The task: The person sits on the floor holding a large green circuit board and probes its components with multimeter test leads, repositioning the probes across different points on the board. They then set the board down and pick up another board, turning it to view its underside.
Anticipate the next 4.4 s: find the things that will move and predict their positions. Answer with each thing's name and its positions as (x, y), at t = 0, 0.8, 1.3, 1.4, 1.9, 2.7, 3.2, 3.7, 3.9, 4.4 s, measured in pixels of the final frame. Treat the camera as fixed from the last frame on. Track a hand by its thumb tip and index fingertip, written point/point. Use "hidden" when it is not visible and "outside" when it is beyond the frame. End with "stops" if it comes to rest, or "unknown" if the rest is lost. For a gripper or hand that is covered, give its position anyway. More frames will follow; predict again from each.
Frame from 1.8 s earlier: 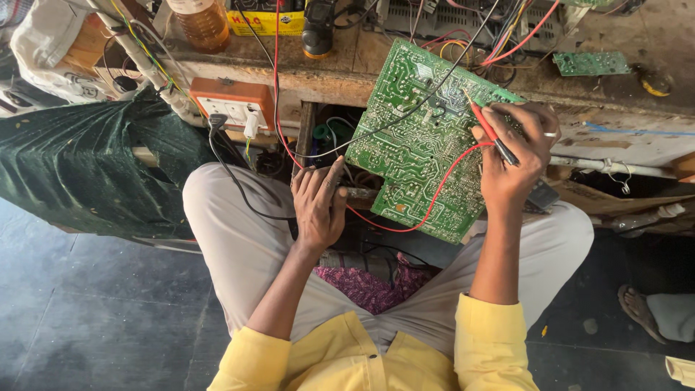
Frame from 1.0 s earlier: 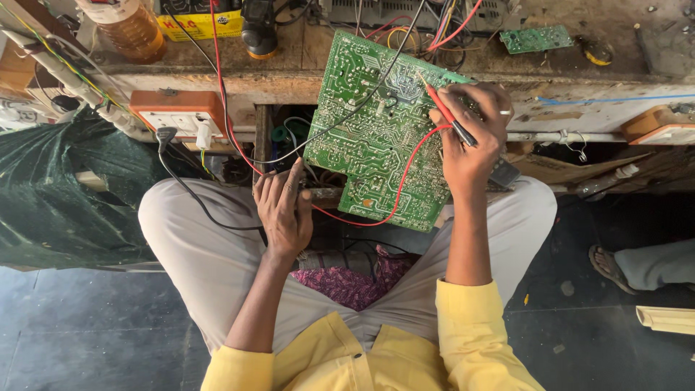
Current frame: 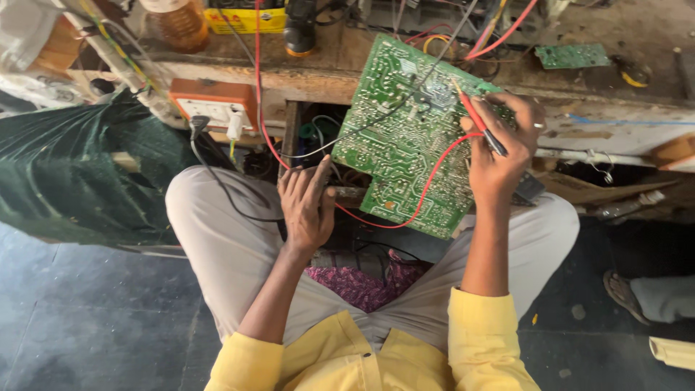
large green circuit board: (417, 135) (419, 136) (417, 138) (418, 139) (413, 142) (416, 143) (415, 154) (423, 153) stops
red multimeter test probe: (478, 122) (483, 124) (484, 126) (484, 126) (490, 127) (502, 128) (507, 142) (510, 140) (509, 141) (505, 139)
left hand: (331, 186)/(326, 156) (330, 186)/(323, 156) (329, 186)/(321, 156) (330, 186)/(321, 156) (330, 188)/(318, 156) (340, 208)/(321, 161) (337, 209)/(327, 176) (334, 194)/(329, 180) (332, 193)/(325, 176) (329, 188)/(312, 157)
right hand: (466, 124)/(474, 98) (460, 120)/(476, 100) (463, 120)/(479, 99) (464, 121)/(480, 99) (472, 120)/(488, 99) (481, 120)/(498, 105) (488, 135)/(503, 121) (491, 132)/(506, 118) (488, 134)/(503, 119) (486, 133)/(500, 118)

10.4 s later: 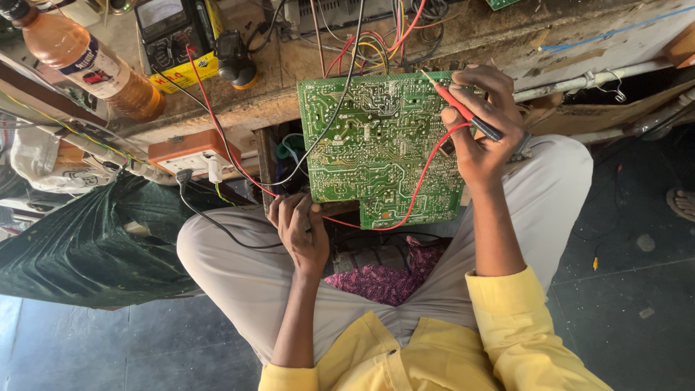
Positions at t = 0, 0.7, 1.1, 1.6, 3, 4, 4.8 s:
right hand: (443, 109)/(451, 88) (441, 107)/(450, 88) (441, 106)/(448, 86) (438, 106)/(446, 86) (434, 106)/(443, 86) (435, 121)/(444, 101) (438, 115)/(446, 95)

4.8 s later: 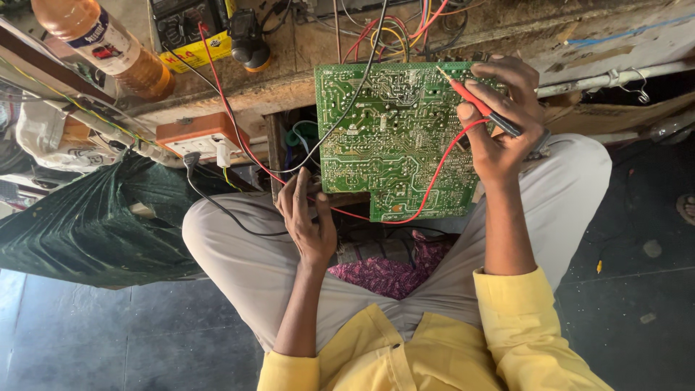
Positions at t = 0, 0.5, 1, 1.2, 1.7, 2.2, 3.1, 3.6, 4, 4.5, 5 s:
left hand: (321, 193)/(302, 169) (319, 192)/(274, 169) (317, 193)/(270, 169) (319, 193)/(273, 166) (329, 199)/(316, 187) (324, 195)/(319, 188) stops

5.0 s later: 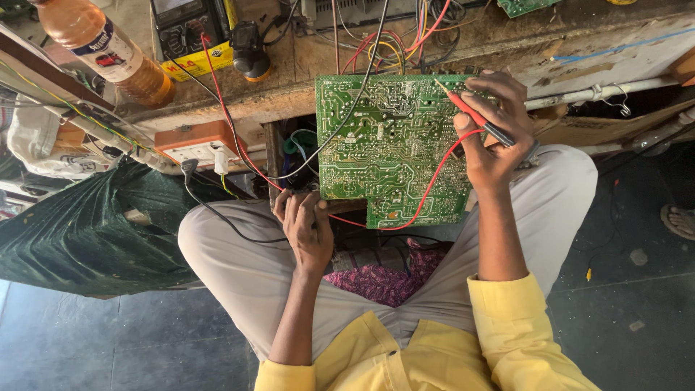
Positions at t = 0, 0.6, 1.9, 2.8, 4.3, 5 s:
red multimeter test probe: (476, 115) (478, 116) (477, 116) (461, 122) stops
right hand: (456, 114)/(464, 96) (456, 113)/(465, 95) (457, 115)/(464, 96) (439, 124)/(448, 105) stops

